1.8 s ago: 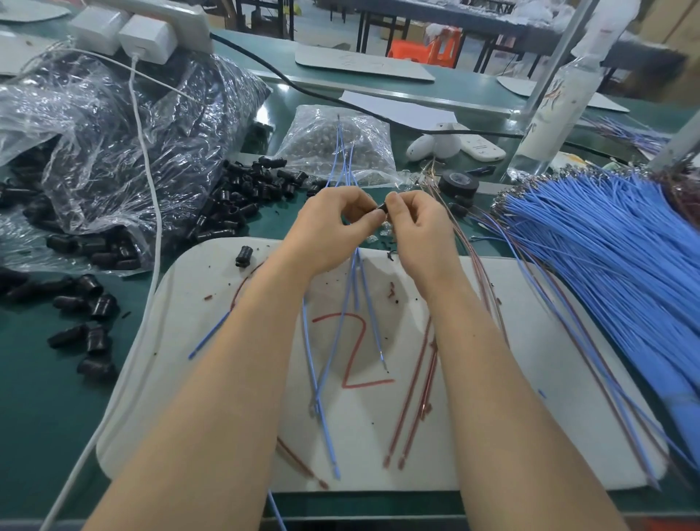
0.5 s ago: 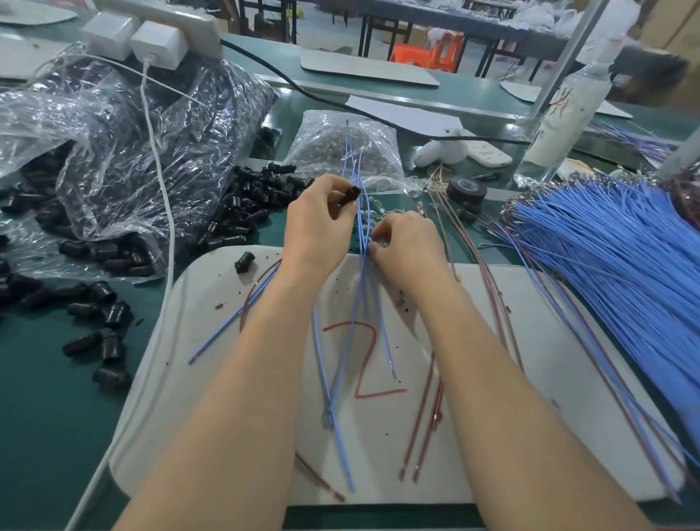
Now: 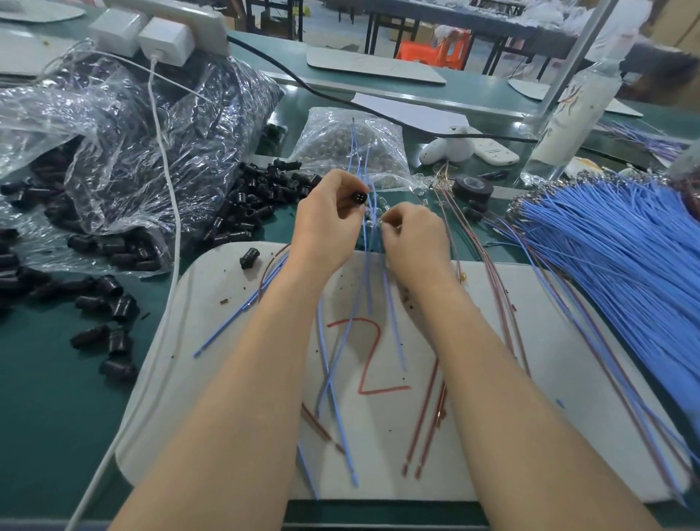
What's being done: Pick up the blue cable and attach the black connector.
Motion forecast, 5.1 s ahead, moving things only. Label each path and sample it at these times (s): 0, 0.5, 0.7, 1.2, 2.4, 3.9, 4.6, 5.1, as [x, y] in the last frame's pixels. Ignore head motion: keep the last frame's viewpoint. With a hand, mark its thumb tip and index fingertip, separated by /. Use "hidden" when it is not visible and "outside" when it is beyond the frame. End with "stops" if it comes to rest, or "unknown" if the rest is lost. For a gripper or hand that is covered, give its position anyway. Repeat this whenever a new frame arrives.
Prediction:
black connector with blue and brown cables: [359, 198] [356, 192] [362, 196] [374, 204] [380, 211] [394, 213] [395, 217] [400, 213]
small clear bulb with wire leads: hidden [399, 219] [405, 198] [388, 202] [405, 203] [407, 209] [402, 212] hidden
left hand: [358, 209]/[367, 194] [353, 201]/[363, 187] [357, 206]/[368, 192] [370, 212]/[380, 199] [376, 216]/[386, 207] [394, 218]/[399, 217] [403, 222]/[396, 226] [401, 217]/[395, 223]
right hand: [386, 218]/[383, 215] [406, 221]/[394, 215] [408, 201]/[405, 190] [397, 199]/[392, 194] [408, 206]/[405, 198] [410, 202]/[411, 202] [401, 207]/[396, 223] [410, 199]/[401, 217]

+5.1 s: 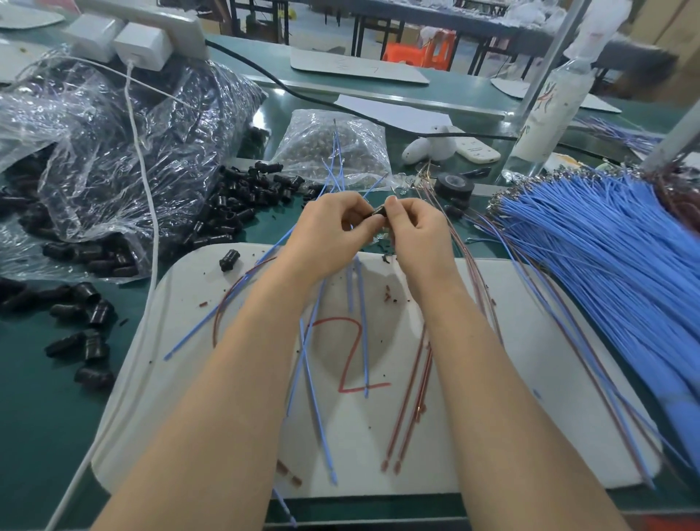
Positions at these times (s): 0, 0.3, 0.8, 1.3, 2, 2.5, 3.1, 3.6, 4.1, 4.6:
black connector with blue and brown cables: [380, 212] [355, 221] [324, 185] [330, 189] [335, 193] [339, 195] [355, 205] [360, 206] [373, 211] [373, 217]
left hand: [380, 216]/[375, 223] [365, 222]/[358, 233] [330, 183]/[329, 189] [336, 189]/[332, 188] [340, 193]/[337, 188] [342, 196]/[341, 192] [350, 214]/[363, 202] [355, 215]/[368, 202] [375, 215]/[379, 209] [372, 225]/[380, 221]
right hand: [389, 199]/[380, 216] [440, 196]/[424, 211] [388, 230]/[373, 218] [410, 231]/[388, 206] [419, 228]/[420, 214] [428, 225]/[427, 220] [380, 203]/[380, 193] [384, 203]/[371, 195] [390, 204]/[380, 197] [387, 215]/[378, 205]

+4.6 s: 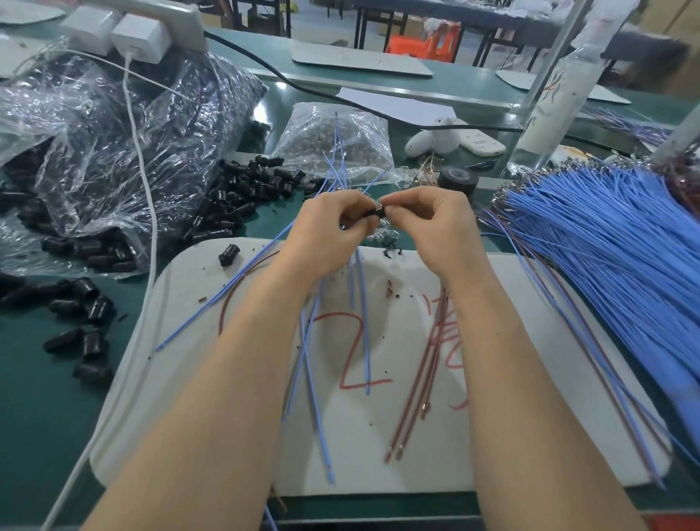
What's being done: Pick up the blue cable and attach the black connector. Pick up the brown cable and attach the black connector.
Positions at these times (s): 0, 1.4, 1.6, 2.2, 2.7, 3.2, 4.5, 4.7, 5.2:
black connector with blue and brown cables: [375, 211] hidden [530, 263] hidden hidden hidden hidden hidden hidden
black connector: hidden hidden hidden hidden hidden hidden [277, 147] [288, 146] [309, 154]
left hand: [374, 219]/[381, 215] [519, 116]/[522, 130] [536, 230]/[540, 231] [336, 125]/[343, 118] [172, 125]/[174, 113] [178, 134]/[180, 119] [287, 147]/[290, 154] [283, 134]/[289, 141] [316, 155]/[322, 162]
right hand: [389, 209]/[380, 199] [600, 216]/[597, 227] [552, 273]/[560, 276] [326, 214]/[327, 215] [255, 211]/[255, 203] [252, 206]/[243, 189] [314, 190]/[331, 215] [303, 240]/[314, 234] [347, 198]/[345, 207]

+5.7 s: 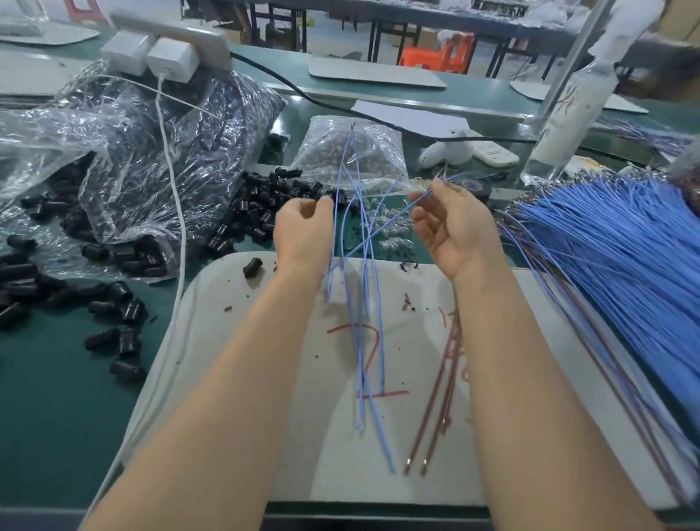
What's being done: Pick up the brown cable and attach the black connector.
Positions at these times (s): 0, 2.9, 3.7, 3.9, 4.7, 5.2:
black connector: [326, 196] [369, 185] [353, 182] [349, 182] [367, 191] [337, 195]
blue cable: [381, 228] [340, 388] [340, 385] [342, 384] [343, 385] [335, 358]
left hand: [326, 194]/[328, 203] [368, 194]/[374, 195] [359, 191]/[362, 188] [355, 193]/[359, 190] [370, 198]/[373, 196] [341, 194]/[351, 195]
right hand: [429, 183]/[433, 186] [374, 218]/[366, 226] [359, 227]/[355, 240] [353, 231]/[350, 247] [366, 219]/[361, 235] [443, 244]/[449, 248]

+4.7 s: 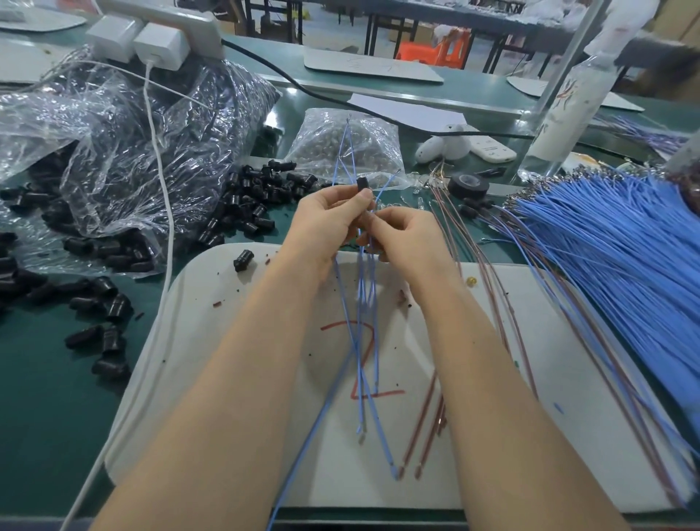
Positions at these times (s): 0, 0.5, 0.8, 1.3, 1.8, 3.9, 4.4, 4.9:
black connector: [362, 184] [331, 189] [402, 203] [396, 205] [383, 202] [344, 175] [347, 174] [350, 173]
blue cable: [337, 383] [329, 356] [356, 351] [345, 342] [335, 340] [324, 369] [321, 356] [318, 343]
brown cable: hidden [454, 319] [462, 185] [409, 206] [411, 202] [371, 392] [388, 385] [406, 377]
left hand: [366, 191]/[369, 189] [335, 187]/[346, 189] [398, 212]/[411, 213] [396, 216]/[406, 217] [386, 215]/[390, 210] [344, 184]/[345, 188] unknown
right hand: [362, 214]/[356, 230] [439, 240]/[446, 244] [480, 160]/[482, 159] [430, 186]/[421, 184] [415, 192]/[405, 202] unknown

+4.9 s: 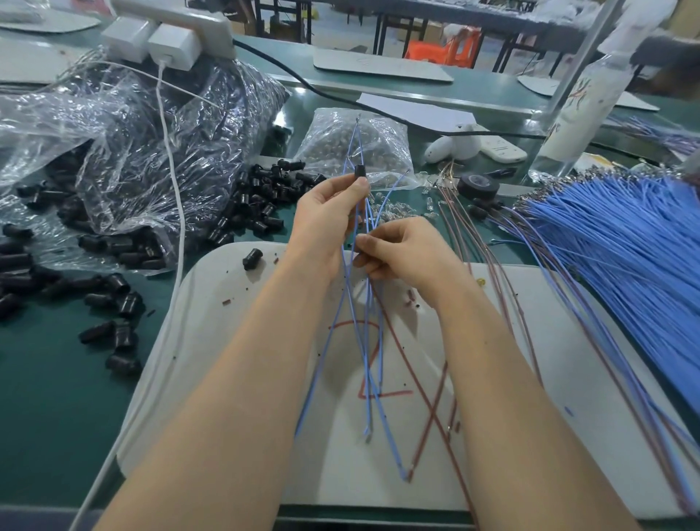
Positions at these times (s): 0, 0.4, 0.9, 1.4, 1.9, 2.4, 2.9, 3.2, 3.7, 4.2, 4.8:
black connector: [360, 172] [350, 167] [340, 174] [351, 183] [358, 188] [374, 192] [377, 199] [374, 198] [373, 205] [376, 210] [390, 216]
blue cable: [326, 342] [325, 329] [316, 305] hidden hidden hidden hidden hidden hidden hidden hidden
brown cable: [415, 378] [410, 379] [315, 381] [318, 384] [320, 384] [305, 466] hidden hidden hidden hidden [288, 494]
small clear bulb with wire leads: hidden hidden hidden hidden [400, 193] [388, 192] [392, 202] [389, 202] [385, 199] [391, 206] [401, 212]
left hand: [362, 182]/[363, 182] [354, 176]/[357, 174] [341, 187]/[344, 171] [349, 197]/[355, 178] [358, 199]/[366, 183] [378, 215]/[382, 197] [365, 210]/[377, 210] [365, 206]/[373, 207] [367, 204]/[373, 206] [368, 207]/[371, 207] [389, 224]/[396, 213]
right hand: [344, 239]/[349, 258] [348, 242]/[349, 262] [367, 245]/[373, 265] [374, 220]/[376, 206] [388, 193]/[389, 189] [383, 193]/[394, 192] [375, 205]/[382, 196] [383, 202]/[378, 194] [395, 196]/[386, 190] [402, 200]/[390, 196] [409, 209]/[401, 202]

